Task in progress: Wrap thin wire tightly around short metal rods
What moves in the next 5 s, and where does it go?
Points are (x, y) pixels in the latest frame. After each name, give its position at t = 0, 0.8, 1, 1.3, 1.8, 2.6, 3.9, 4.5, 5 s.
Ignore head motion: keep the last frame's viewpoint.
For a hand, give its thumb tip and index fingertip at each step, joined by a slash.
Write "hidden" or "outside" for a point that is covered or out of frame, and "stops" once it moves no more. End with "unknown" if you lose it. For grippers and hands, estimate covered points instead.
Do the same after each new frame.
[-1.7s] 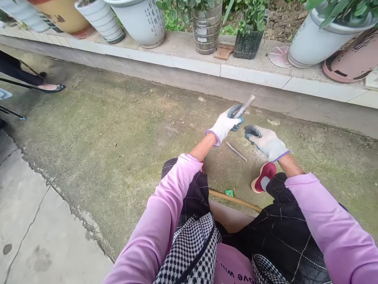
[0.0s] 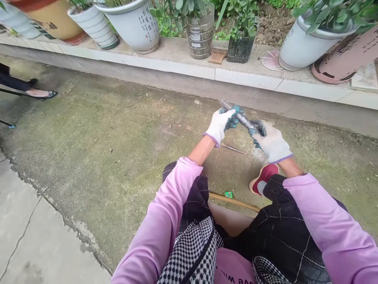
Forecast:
short rod wrapped in silver wire: (242, 119) (251, 116) (250, 119) (262, 118) (261, 114) (254, 139) (263, 122) (255, 129) (255, 145)
thin short gray rod: (233, 148) (233, 148) (233, 148) (233, 148) (234, 147) (225, 150) (226, 145) (229, 147) (223, 147)
left hand: (244, 105)/(237, 108) (246, 120)/(242, 115) (242, 120)/(240, 116) (246, 123)/(243, 122) (247, 128)/(243, 127) (236, 136)/(238, 135) (241, 135)/(241, 133) (241, 144)/(244, 142) (235, 137)/(239, 137)
right hand: (245, 131)/(247, 127) (257, 131)/(257, 124) (251, 134)/(255, 134) (258, 132)/(264, 132) (256, 123)/(263, 124) (259, 148)/(261, 148) (260, 141)/(259, 136) (256, 142)/(259, 139) (256, 159)/(258, 155)

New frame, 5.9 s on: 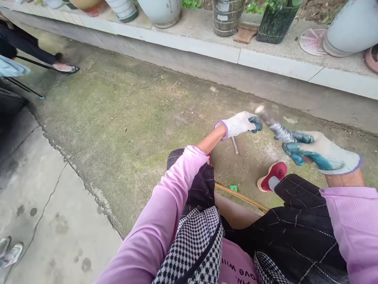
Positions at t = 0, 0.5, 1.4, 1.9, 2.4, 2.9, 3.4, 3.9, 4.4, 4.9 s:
short rod wrapped in silver wire: (282, 133) (279, 119) (282, 124) (282, 125) (281, 126) (280, 126) (273, 122) (268, 142) (278, 119) (258, 146)
thin short gray rod: (234, 144) (235, 144) (237, 149) (234, 142) (236, 140) (234, 141) (233, 144) (229, 139) (224, 141) (225, 141)
left hand: (251, 129)/(257, 131) (262, 133)/(262, 129) (256, 135)/(261, 136) (252, 133)/(258, 135) (255, 131)/(262, 128) (256, 127)/(260, 124) (253, 126)/(258, 127) (257, 127)/(259, 126) (255, 127)/(262, 125) (252, 126)/(256, 127)
right hand: (277, 148)/(280, 143) (279, 133)/(282, 130) (281, 137)/(284, 138) unknown

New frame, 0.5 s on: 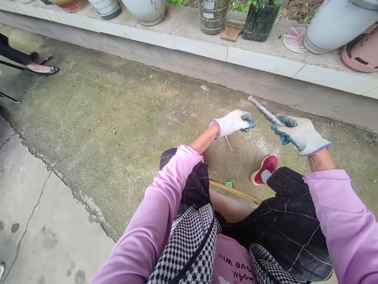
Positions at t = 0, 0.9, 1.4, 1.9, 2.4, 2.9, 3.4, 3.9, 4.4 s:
short rod wrapped in silver wire: (269, 115) (273, 121) (272, 121) (271, 122) (270, 122) (264, 119) (259, 138) (268, 115) (251, 143)
thin short gray rod: (228, 142) (230, 146) (227, 140) (230, 138) (227, 139) (227, 141) (222, 137) (218, 139) (219, 139)
left hand: (254, 129)/(253, 126) (248, 132)/(253, 132) (244, 130)/(250, 132) (247, 128)/(253, 125) (247, 124)/(251, 121) (245, 124)/(249, 124) (249, 125)/(250, 123) (247, 124)/(254, 122) (244, 124)/(248, 124)
right hand: (269, 129)/(272, 126) (272, 133)/(275, 134) unknown

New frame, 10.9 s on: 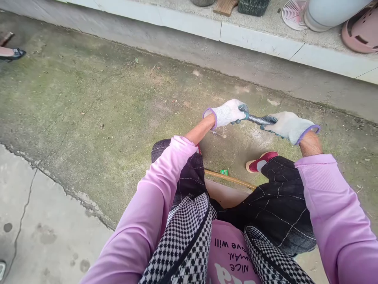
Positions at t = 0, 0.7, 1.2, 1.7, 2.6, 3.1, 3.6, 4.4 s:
short rod wrapped in silver wire: (257, 120) (254, 128) (274, 98) (249, 133) (254, 128) (266, 101) (271, 112) (257, 138)
left hand: (244, 118)/(245, 120) (242, 113)/(240, 113) (250, 114)/(253, 113) (241, 116)/(243, 114) (244, 112)/(244, 111) (260, 113)/(260, 111) (253, 124)/(254, 123) (243, 130)/(242, 128)
right hand: (262, 129)/(263, 128) (259, 142)/(260, 138) (265, 111)/(270, 107) (253, 143)/(255, 140) (260, 141)/(258, 135) (264, 115)/(266, 114) (263, 130)/(270, 127) (256, 152)/(254, 144)

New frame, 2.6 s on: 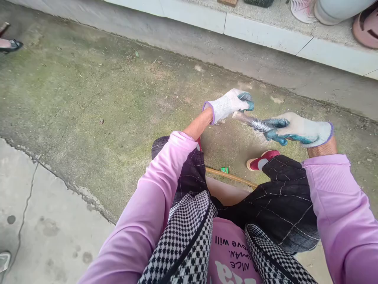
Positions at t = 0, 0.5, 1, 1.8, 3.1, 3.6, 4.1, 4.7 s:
short rod wrapped in silver wire: (258, 125) (271, 98) (276, 110) (261, 136) hidden (267, 124) (243, 137) (251, 135)
left hand: (248, 109)/(248, 109) (264, 110)/(265, 108) (257, 122)/(258, 121) (246, 127)/(245, 125) (235, 135)/(237, 137) (238, 138)/(240, 136) (231, 135)/(233, 138) (244, 133)/(244, 128)
right hand: (263, 139)/(261, 133) (269, 113)/(271, 111) (267, 128)/(275, 125) (259, 151)/(257, 142) unknown

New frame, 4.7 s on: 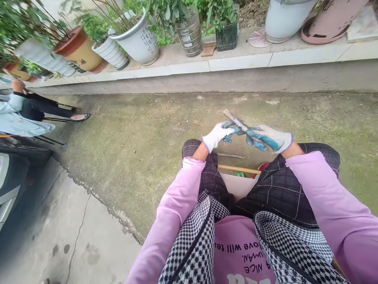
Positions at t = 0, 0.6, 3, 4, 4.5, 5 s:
short rod wrapped in silver wire: (242, 126) (241, 125) (242, 133) (251, 130) (257, 129) hidden
thin short gray rod: (231, 155) (231, 155) (224, 155) (219, 160) (224, 155) (229, 151)
left hand: (240, 129)/(239, 125) (242, 123)/(235, 123) (232, 136)/(236, 136) (235, 135)/(236, 135) unknown
right hand: (241, 136)/(244, 138) (240, 128)/(241, 122) (244, 141)/(250, 136) unknown

